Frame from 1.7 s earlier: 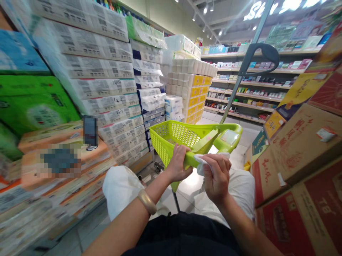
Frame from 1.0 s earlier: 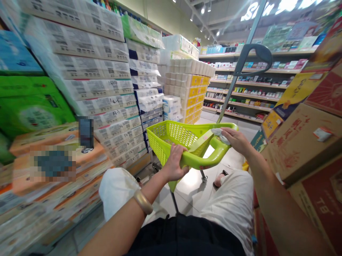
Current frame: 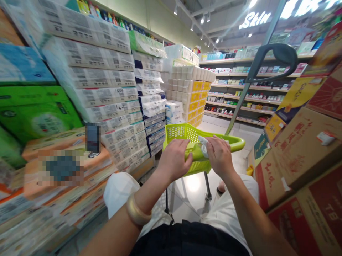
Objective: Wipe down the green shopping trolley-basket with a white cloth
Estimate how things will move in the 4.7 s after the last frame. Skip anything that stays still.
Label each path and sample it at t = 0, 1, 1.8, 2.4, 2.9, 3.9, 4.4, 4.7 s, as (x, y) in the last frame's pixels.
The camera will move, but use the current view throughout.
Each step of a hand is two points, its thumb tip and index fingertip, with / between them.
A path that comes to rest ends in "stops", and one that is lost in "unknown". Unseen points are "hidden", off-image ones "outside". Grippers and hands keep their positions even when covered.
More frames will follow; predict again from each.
white cloth: (204, 145) (200, 143) (193, 147) (207, 150) (192, 152) (188, 147) (193, 144) (204, 144)
left hand: (191, 154)/(191, 144) (198, 161)/(188, 154) (197, 161)/(187, 154) (193, 161)/(186, 155) stops
right hand: (208, 143)/(203, 139) (199, 138)/(199, 144) (193, 145)/(189, 140) (212, 151)/(206, 147) (195, 154)/(191, 144) (189, 147)/(187, 143) (194, 144)/(193, 143) (202, 141)/(202, 144)

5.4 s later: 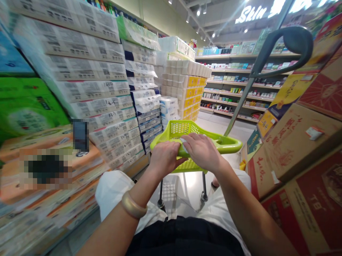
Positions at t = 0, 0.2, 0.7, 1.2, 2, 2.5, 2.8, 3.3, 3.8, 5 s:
white cloth: (184, 144) (192, 147) (187, 148) (188, 148) (200, 149) (191, 149) (206, 149) (207, 148) (197, 148) (193, 142)
right hand: (185, 143)/(182, 140) (192, 150)/(189, 140) (185, 156)/(184, 143) (187, 155)/(185, 143) (199, 157)/(198, 145) (189, 156)/(188, 144) (204, 152)/(204, 141) (207, 150)/(206, 140) (200, 149)/(198, 140) (192, 137)/(194, 143)

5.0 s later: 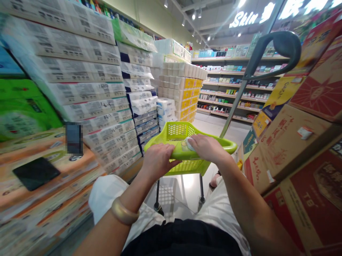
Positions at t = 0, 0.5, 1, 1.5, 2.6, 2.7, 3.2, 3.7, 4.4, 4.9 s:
white cloth: (190, 144) (192, 144) (184, 147) (188, 148) (177, 148) (181, 146) (177, 148) (175, 148) (191, 144) (185, 146)
right hand: (189, 139)/(191, 145) (193, 140)/(194, 145) (185, 150)/(184, 141) (189, 154)/(188, 143) (178, 151)/(175, 142) (183, 148)/(181, 140) (178, 145)/(176, 144) (176, 144)/(175, 144) (191, 140)/(191, 143) (186, 146)/(184, 139)

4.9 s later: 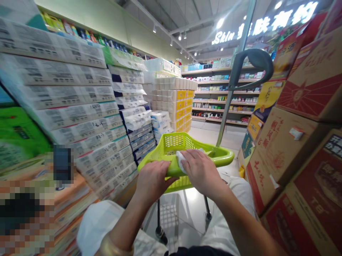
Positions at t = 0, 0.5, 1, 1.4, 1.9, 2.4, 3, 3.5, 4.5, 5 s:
white cloth: (181, 161) (175, 165) (179, 161) (186, 159) (195, 158) (196, 157) (191, 155) (190, 156) (194, 163) (191, 165)
left hand: (176, 177)/(168, 172) (175, 175)/(169, 171) (178, 175)/(168, 170) (177, 175)/(169, 170) (177, 176)/(169, 170) (176, 176)/(168, 169) (176, 175)/(168, 169) (174, 176)/(167, 170) (182, 159)/(181, 151) (180, 159)/(180, 153)
right hand: (183, 160)/(180, 153) (177, 167)/(174, 157) (180, 165)/(178, 155) (187, 162)/(186, 152) (197, 158)/(195, 150) (198, 157)/(196, 150) (192, 152)/(191, 151) (191, 153)/(189, 152) (198, 163)/(194, 158) (195, 168)/(190, 159)

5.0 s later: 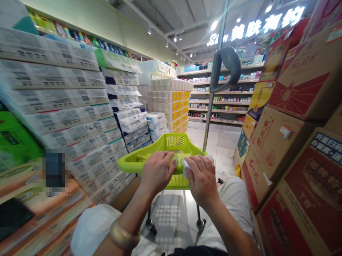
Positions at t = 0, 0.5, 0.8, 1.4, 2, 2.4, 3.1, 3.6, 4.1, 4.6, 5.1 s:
white cloth: (186, 166) (187, 167) (207, 160) (209, 160) (206, 160) (193, 166) (200, 164) (184, 165) (210, 153) (206, 160) (178, 168)
right hand: (189, 169)/(185, 160) (192, 168)/(188, 159) (212, 158)/(205, 153) (216, 158)/(209, 154) (213, 156)/(205, 153) (198, 170)/(193, 162) (205, 163)/(199, 159) (186, 171)/(182, 162) (213, 150)/(208, 151) (212, 159)/(205, 156) (181, 178)/(177, 165)

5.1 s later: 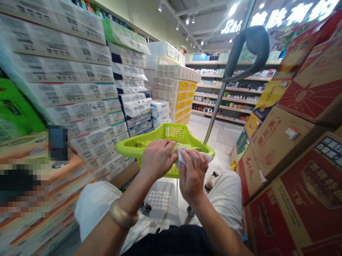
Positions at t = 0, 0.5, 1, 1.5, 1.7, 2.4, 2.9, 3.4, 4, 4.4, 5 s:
white cloth: (182, 155) (205, 155) (209, 152) (184, 154) (183, 152) (193, 157) (188, 152) (190, 156) (193, 157) stops
right hand: (184, 164)/(181, 152) (209, 153)/(201, 151) (215, 150)/(207, 147) (186, 155)/(184, 149) (184, 149)/(187, 157) (197, 161)/(192, 152) (189, 150)/(193, 159) (190, 157)/(189, 155) (200, 162)/(192, 156) (192, 161)/(192, 157) (197, 155)/(192, 149)

